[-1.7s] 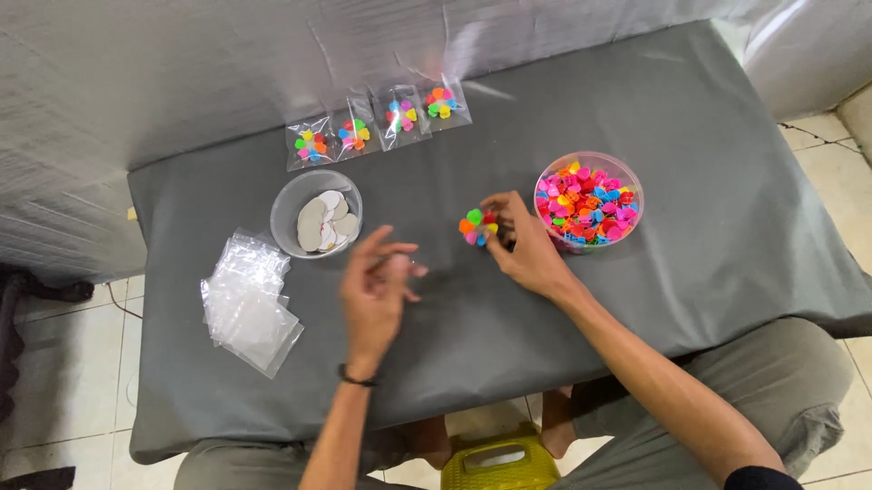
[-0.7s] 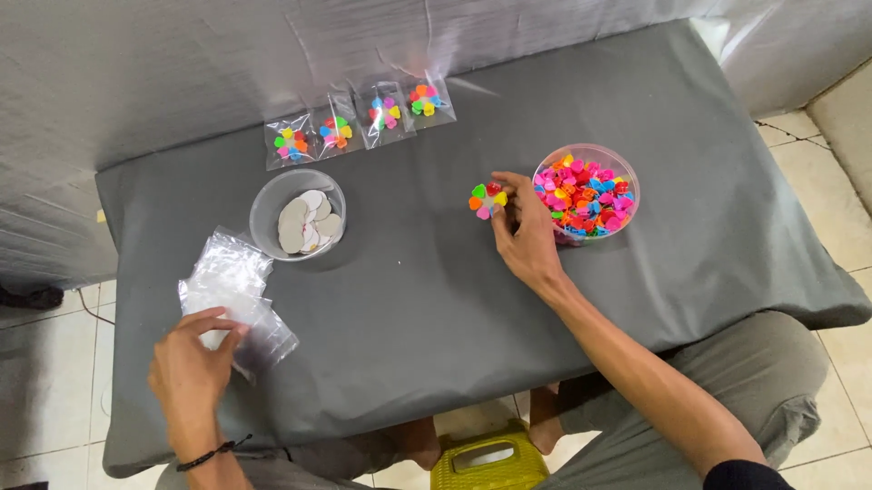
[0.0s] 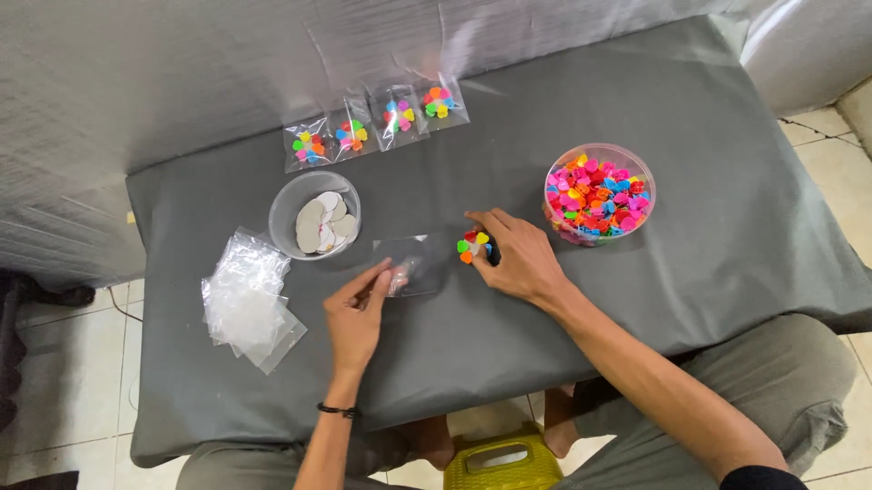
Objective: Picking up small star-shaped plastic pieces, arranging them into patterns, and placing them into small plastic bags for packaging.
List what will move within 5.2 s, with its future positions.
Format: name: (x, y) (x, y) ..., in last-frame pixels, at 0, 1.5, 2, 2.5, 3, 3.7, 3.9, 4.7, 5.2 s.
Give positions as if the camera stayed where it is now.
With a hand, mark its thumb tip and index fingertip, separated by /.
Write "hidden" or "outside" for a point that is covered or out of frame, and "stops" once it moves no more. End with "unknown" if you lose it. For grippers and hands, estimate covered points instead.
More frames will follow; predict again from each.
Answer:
small clear plastic bag: (407, 265) (425, 271) (430, 277) (438, 282) (425, 273) (427, 275) (425, 272) (426, 267) (429, 277)
left hand: (386, 274)/(389, 263) (418, 287)/(391, 247) (423, 293)/(406, 263) (435, 297)/(421, 273) (419, 287)/(413, 275) (412, 288)/(419, 278) (410, 292)/(419, 283) (409, 292)/(415, 283) (425, 295)/(421, 275)
right hand: (482, 255)/(468, 220) (451, 263)/(440, 256) (449, 264)/(444, 251) (451, 262)/(457, 271) (447, 275)/(446, 262) (451, 260)/(443, 263) (447, 268)/(436, 258) (443, 277)/(438, 268) (453, 266)/(442, 271)

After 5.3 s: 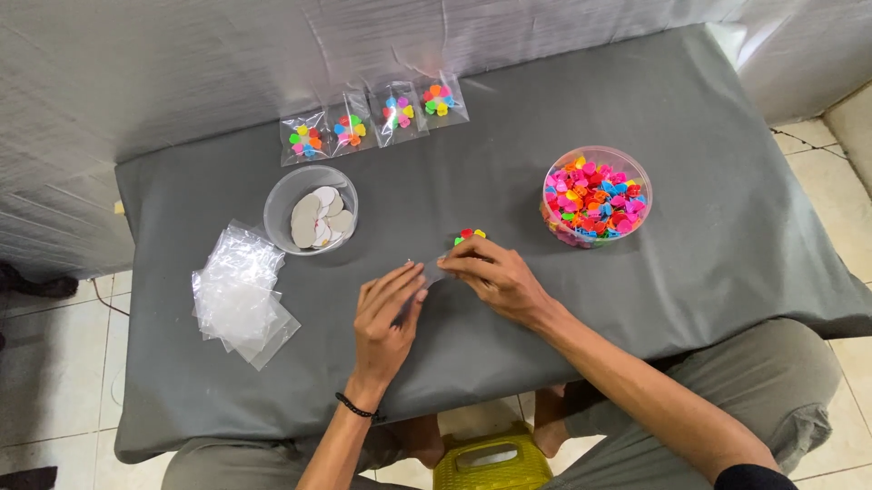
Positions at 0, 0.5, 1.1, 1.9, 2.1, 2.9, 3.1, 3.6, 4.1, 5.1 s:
multicolored flower of clips on a disc: (470, 242) (470, 242) (470, 242) (470, 242) (470, 242) (470, 242) (474, 248) (455, 265) (452, 272) (456, 259)
small clear plastic bag: (431, 272) (419, 270) (421, 273) (426, 285) (422, 284) (416, 276) (409, 271) (422, 271) (425, 273) (430, 275)
left hand: (424, 290)/(425, 275) (412, 289)/(419, 280) (430, 301)/(403, 243) (413, 279)/(420, 262) (413, 278)/(420, 269) (398, 271)/(403, 258) (390, 268)/(395, 251) (400, 268)/(408, 250) (405, 271)/(414, 253) (411, 278)/(419, 259)
right hand: (452, 265)/(440, 269) (440, 283)/(428, 279) (438, 295)/(425, 284) (446, 293)/(421, 259) (448, 291)/(423, 258) (472, 242)/(466, 214) (465, 266)/(461, 236) (445, 281)/(440, 255) (447, 285)/(431, 261) (449, 261)/(454, 241)

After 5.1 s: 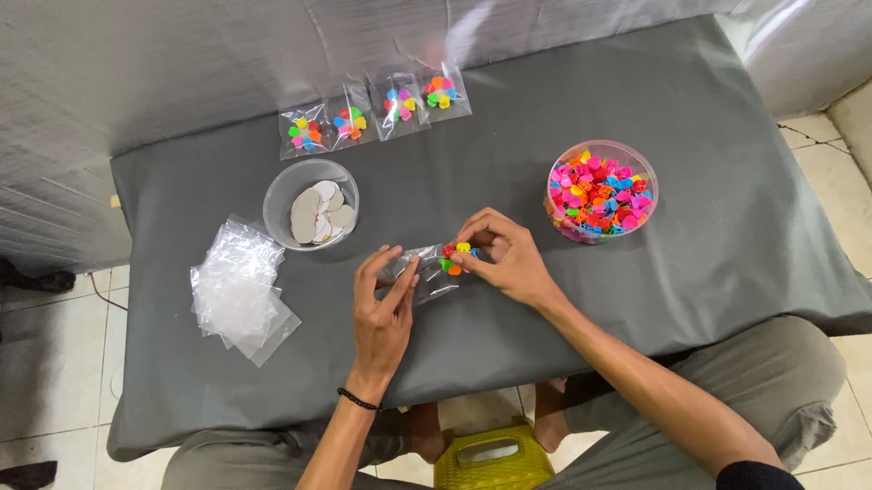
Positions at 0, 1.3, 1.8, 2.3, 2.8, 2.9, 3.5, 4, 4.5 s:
multicolored flower of clips on a disc: (456, 259) (420, 269) (407, 270) (428, 282) (430, 288) (428, 285) (435, 283) stops
left hand: (410, 277)/(418, 258) (419, 283)/(384, 237) (418, 283)/(378, 235) (416, 279)/(409, 255) (428, 287)/(422, 269) (426, 284)/(421, 270) (404, 271)/(412, 256) (406, 271)/(407, 265) (404, 273)/(405, 265)
right hand: (449, 260)/(454, 240) (445, 273)/(442, 246) (446, 272)/(444, 242) (448, 264)/(443, 238) (444, 269)/(440, 267) (445, 266)/(441, 264) (452, 252)/(446, 251) stops

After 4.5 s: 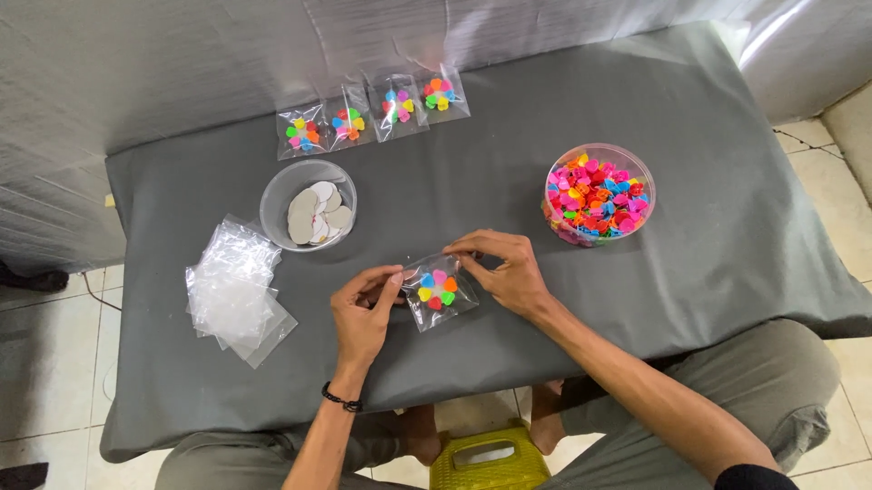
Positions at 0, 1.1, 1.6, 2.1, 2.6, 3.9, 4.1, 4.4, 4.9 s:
multicolored flower of clips on a disc: (437, 290) (458, 180) (483, 106) (478, 92) stops
small clear plastic bag: (439, 290) (459, 177) (482, 100) (476, 88) stops
round gray cardboard disc: hidden hidden hidden hidden hidden hidden hidden (349, 228) (424, 256)
left hand: (403, 275)/(404, 268) (396, 271)/(392, 249) (395, 267)/(397, 252) (396, 267)/(401, 255) (398, 270)/(402, 256) (296, 240)/(299, 240) (294, 235)/(298, 234) (363, 236)/(354, 243) (426, 255)/(433, 253)
right hand: (455, 254)/(444, 253) (467, 183)/(468, 160) (488, 131)/(496, 106) (494, 133)/(480, 121) (487, 139)/(472, 124) (596, 201)/(582, 191) (578, 210)/(570, 193) (566, 218)/(565, 199) (574, 200)/(577, 184)

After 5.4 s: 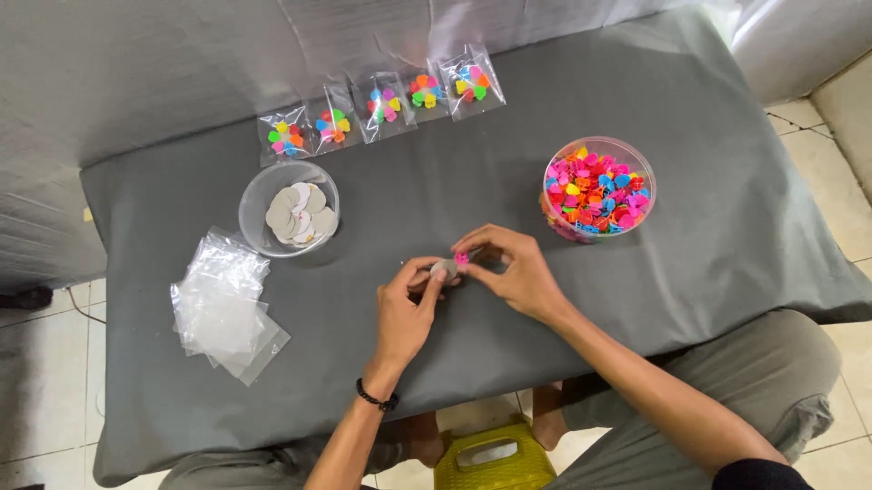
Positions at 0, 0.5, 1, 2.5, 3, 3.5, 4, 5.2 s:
small pink plastic clip: (462, 259) (462, 260) (462, 261) (461, 274) (455, 270) (455, 269) (444, 260) (439, 258)
left hand: (442, 269)/(448, 260) (434, 269)/(447, 262) (438, 273)/(449, 269) (453, 285)/(454, 279) (449, 282)/(454, 272) (449, 280)/(456, 271) (437, 272)/(444, 266) (434, 272)/(435, 263)
right hand: (458, 267)/(456, 249) (487, 294)/(482, 263) (463, 267)/(452, 257) (469, 282)/(448, 247) (462, 279)/(449, 272) (473, 264)/(460, 251) (606, 197)/(598, 184) (603, 184)/(598, 163)

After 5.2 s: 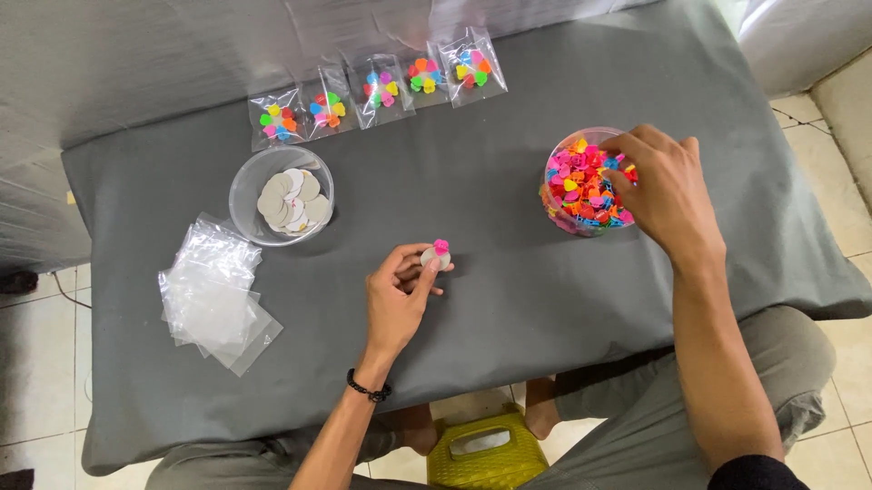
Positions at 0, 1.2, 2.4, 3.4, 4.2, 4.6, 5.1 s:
small pink plastic clip: (441, 246) (435, 247) (441, 250) (436, 255) (438, 253) (435, 250) (427, 258)
small blue plastic clip: (610, 163) (455, 250) (456, 246) (449, 250) (450, 250) (449, 247) (437, 251)
right hand: (610, 172)/(605, 151) (462, 253)/(452, 247) (455, 260)/(446, 236) (449, 262)/(443, 242) (452, 259)/(443, 239) (451, 258)/(442, 236) (588, 168)/(582, 154)

